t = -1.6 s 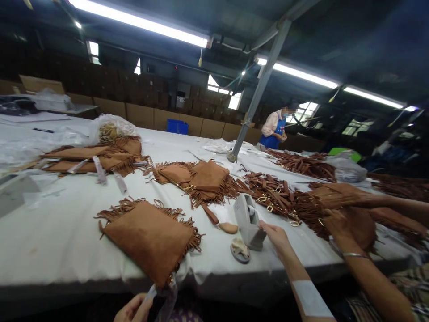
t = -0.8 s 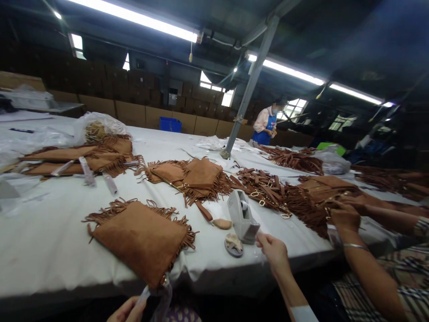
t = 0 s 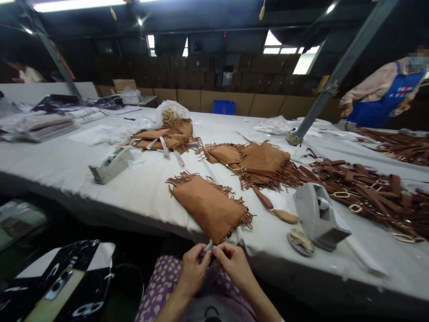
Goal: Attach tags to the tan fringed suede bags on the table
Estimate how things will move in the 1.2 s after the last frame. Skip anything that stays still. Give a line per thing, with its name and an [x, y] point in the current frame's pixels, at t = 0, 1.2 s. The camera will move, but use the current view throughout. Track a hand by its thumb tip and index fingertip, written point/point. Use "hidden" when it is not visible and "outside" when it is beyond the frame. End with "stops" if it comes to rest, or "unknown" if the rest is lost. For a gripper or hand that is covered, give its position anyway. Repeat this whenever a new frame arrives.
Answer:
left hand: [211, 249]/[212, 254] [210, 244]/[211, 245]

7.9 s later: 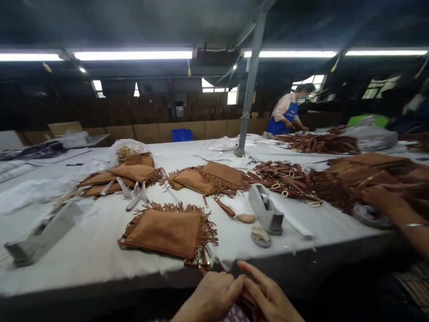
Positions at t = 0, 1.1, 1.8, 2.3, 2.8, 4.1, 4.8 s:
long clear plastic sleeve: hidden [296, 218] [304, 220] [230, 258] [221, 268] [221, 249] [227, 240]
right hand: [247, 273]/[240, 261] [302, 216]/[303, 226] [305, 213]/[308, 219] [226, 245]/[221, 237] [218, 280]/[227, 283] [221, 237]/[218, 240] [219, 243]/[217, 244]

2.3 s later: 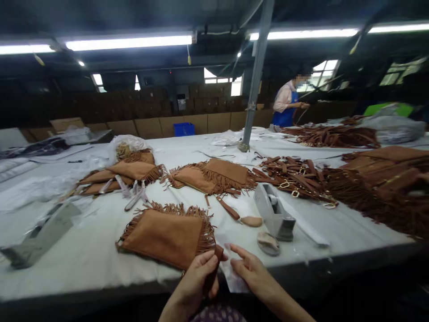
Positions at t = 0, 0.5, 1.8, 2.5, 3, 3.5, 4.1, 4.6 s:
tan fringed suede bag: [166, 237] [162, 239] [162, 239] [160, 238] [160, 240] [159, 239] [160, 236] [156, 237]
long clear plastic sleeve: [233, 271] [223, 283] [223, 262] [230, 251] [223, 252] [223, 243] [233, 226] [214, 274]
left hand: [218, 253]/[227, 256] [216, 250]/[221, 257] [217, 268]/[221, 274] [214, 267]/[217, 254] [212, 275]/[208, 258] [212, 268]/[209, 240] [198, 265]/[200, 265] [181, 273]/[179, 247]
right hand: [229, 257]/[223, 245] [219, 299]/[230, 301] [223, 249]/[220, 250] [220, 256]/[218, 255] [215, 263]/[213, 256] [210, 260]/[209, 254] [197, 262]/[199, 261] unknown

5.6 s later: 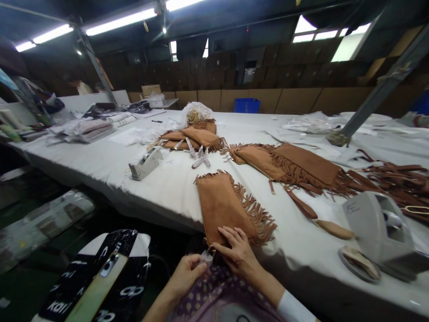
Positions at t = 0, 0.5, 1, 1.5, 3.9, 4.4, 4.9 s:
tan fringed suede bag: [225, 209] [225, 209] [225, 210] [225, 211] hidden [241, 187] [226, 211]
long clear plastic sleeve: [204, 260] [207, 254] [205, 254] [203, 265] hidden hidden [214, 259]
left hand: [210, 260]/[210, 267] [212, 245]/[212, 253] [208, 258]/[208, 256] [210, 276]/[208, 269] unknown
right hand: [223, 250]/[213, 244] [225, 247]/[220, 246] [209, 251]/[209, 259] [210, 257]/[208, 263] unknown

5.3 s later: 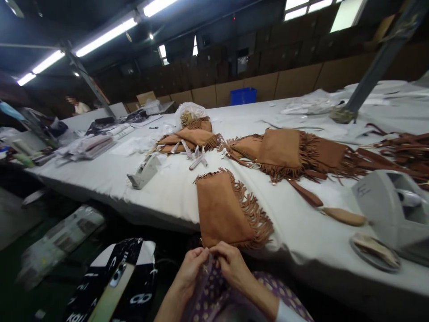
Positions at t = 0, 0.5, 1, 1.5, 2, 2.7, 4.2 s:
tan fringed suede bag: [223, 210] [220, 208] [221, 208] [229, 207] [227, 206] [223, 207] [227, 198]
long clear plastic sleeve: [204, 273] [197, 275] [195, 282] [202, 254] [204, 253] [199, 255] [217, 238]
left hand: [209, 248]/[211, 256] [204, 242]/[202, 246] [202, 240]/[202, 246] [198, 243]/[204, 256] [200, 240]/[205, 251] [202, 248]/[204, 253] [214, 251]/[212, 237]
right hand: [218, 255]/[207, 255] [213, 250]/[215, 267] [201, 243]/[204, 257] [198, 244]/[202, 253] [198, 241]/[204, 251] [200, 244]/[206, 257] [216, 225]/[221, 239]

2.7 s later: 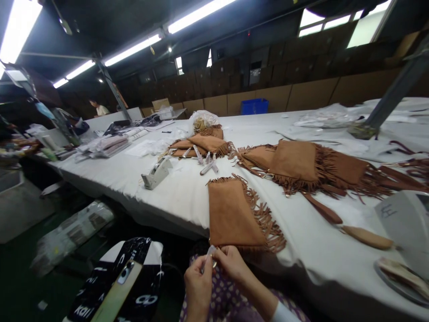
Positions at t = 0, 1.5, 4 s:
tan fringed suede bag: [235, 215] [239, 206] hidden
long clear plastic sleeve: [210, 260] [229, 245] hidden
left hand: [213, 254]/[214, 259] [226, 259]/[224, 243] unknown
right hand: [211, 250]/[216, 264] [229, 232]/[234, 247] outside

